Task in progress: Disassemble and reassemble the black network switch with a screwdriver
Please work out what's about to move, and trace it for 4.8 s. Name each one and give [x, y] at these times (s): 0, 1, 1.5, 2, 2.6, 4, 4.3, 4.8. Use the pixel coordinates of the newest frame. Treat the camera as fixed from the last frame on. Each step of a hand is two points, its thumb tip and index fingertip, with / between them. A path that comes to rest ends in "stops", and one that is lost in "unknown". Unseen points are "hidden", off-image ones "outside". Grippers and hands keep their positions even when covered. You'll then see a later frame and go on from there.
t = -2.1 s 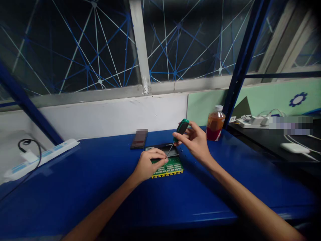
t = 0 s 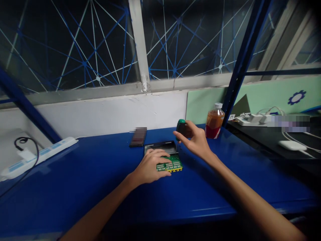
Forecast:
green and black screwdriver: [180, 132] [178, 133] [176, 135] stops
left hand: [172, 176]/[173, 163] [171, 176]/[173, 156] [172, 176]/[174, 156] [174, 173]/[175, 157] [172, 165]/[173, 157] [174, 151]/[176, 150] [175, 151]/[177, 151] [176, 151]/[179, 150]
right hand: [175, 133]/[179, 129] [173, 136]/[175, 128] [172, 138]/[174, 128] [175, 140]/[173, 128] [172, 140]/[173, 121] [173, 142]/[172, 123] [171, 142]/[172, 124] [175, 141]/[172, 124]

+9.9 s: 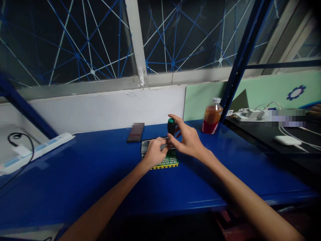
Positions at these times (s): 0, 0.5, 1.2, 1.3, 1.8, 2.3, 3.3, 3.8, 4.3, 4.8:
green and black screwdriver: [171, 130] [170, 131] [172, 131] [172, 131] [172, 131] [172, 131] [170, 130] [169, 130] [170, 130] [179, 124]
right hand: [172, 135]/[169, 115] [169, 136]/[169, 118] [169, 137]/[169, 116] [169, 137]/[169, 116] [171, 137]/[169, 117] [172, 138]/[169, 117] [169, 136]/[167, 118] [170, 136]/[167, 117] [170, 136]/[167, 117] [178, 128]/[180, 109]

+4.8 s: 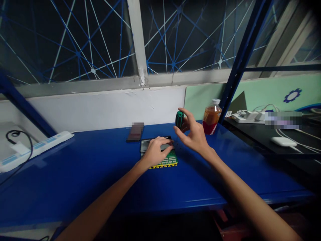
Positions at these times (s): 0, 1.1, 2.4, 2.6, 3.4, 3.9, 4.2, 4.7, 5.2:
green and black screwdriver: [179, 124] [186, 123] [183, 126] [183, 125] [175, 122] [183, 126] [184, 125] [179, 120] [181, 108]
left hand: [173, 146]/[176, 144] [174, 148]/[177, 148] [172, 148]/[177, 147] [174, 153]/[178, 148] [171, 147]/[170, 147] [171, 144]/[169, 146] [171, 144]/[168, 147] [165, 139]/[163, 142] [163, 134]/[163, 136]
right hand: [177, 128]/[179, 110] [185, 126]/[184, 114] [181, 127]/[181, 115] [180, 123]/[183, 112] [173, 119]/[179, 110] [180, 125]/[189, 116] [180, 125]/[190, 116] [178, 119]/[189, 110] [178, 109]/[192, 96]

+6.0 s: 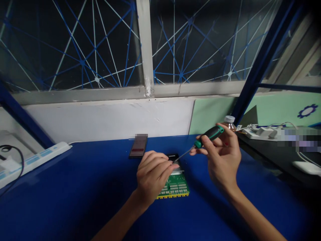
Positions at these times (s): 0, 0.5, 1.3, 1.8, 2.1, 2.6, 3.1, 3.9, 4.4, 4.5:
green and black screwdriver: [204, 139] [205, 139] [203, 140] [204, 141] [204, 140] [206, 141] [180, 146] [158, 154] [156, 156] [155, 156]
left hand: [176, 162]/[175, 167] [178, 164]/[177, 168] [176, 165]/[175, 168] [176, 165]/[175, 168] [176, 165]/[176, 168] [178, 166]/[178, 168] [165, 159]/[169, 159] [156, 173]/[159, 174] stops
right hand: [204, 139]/[218, 125] [205, 140]/[219, 124] [201, 140]/[216, 126] [202, 141]/[217, 126] [202, 141]/[217, 126] [203, 142]/[220, 125] [178, 149]/[185, 127] [156, 161]/[157, 140] [155, 164]/[155, 142] [155, 166]/[154, 142]

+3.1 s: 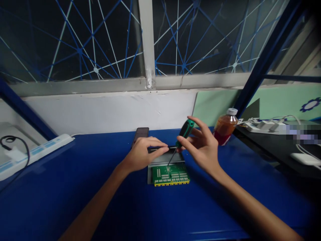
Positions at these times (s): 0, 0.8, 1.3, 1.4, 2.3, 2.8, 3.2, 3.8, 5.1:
green and black screwdriver: [183, 137] [160, 144] [159, 146] [157, 146] [159, 146] [159, 146] [160, 148] [159, 146] [157, 147]
left hand: [167, 149]/[171, 149] [158, 163]/[161, 164] [159, 164]/[160, 165] [160, 163]/[159, 165] [159, 162]/[157, 165] [160, 162]/[161, 165] stops
right hand: [180, 139]/[188, 118] [158, 151]/[159, 131] [157, 154]/[158, 133] [158, 156]/[157, 133] [159, 157]/[157, 131] [162, 155]/[159, 132] [160, 158]/[160, 132] [160, 158]/[159, 133] [161, 157]/[158, 137]

